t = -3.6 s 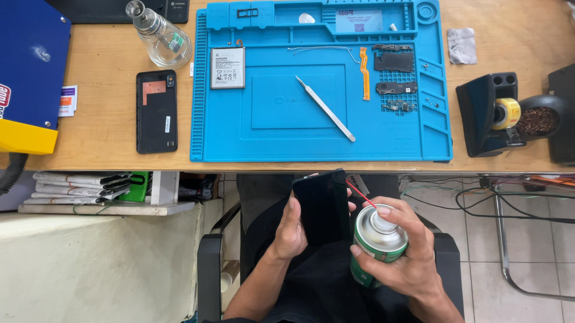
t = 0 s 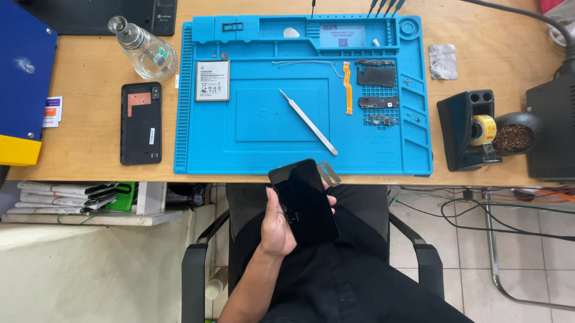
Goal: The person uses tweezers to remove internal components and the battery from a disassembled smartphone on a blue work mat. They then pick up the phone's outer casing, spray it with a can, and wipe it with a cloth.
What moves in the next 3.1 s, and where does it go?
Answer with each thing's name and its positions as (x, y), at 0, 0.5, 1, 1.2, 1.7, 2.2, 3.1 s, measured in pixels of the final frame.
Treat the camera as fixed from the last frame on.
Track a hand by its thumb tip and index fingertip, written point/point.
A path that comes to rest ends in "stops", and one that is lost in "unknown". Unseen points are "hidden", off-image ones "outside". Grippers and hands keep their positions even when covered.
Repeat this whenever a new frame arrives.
black smartphone screen assembly: (304, 204) (306, 206) (313, 218) (315, 226) (315, 234) (315, 236) (310, 240)
thin metal pry card: (329, 174) (334, 177) (348, 194) (352, 203) (348, 211) (350, 213) (346, 218)
left hand: (269, 186)/(313, 176) (272, 189)/(316, 178) (279, 205)/(333, 192) (283, 216)/(330, 200) (283, 230)/(318, 209) (283, 234)/(323, 214) (281, 240)/(311, 220)

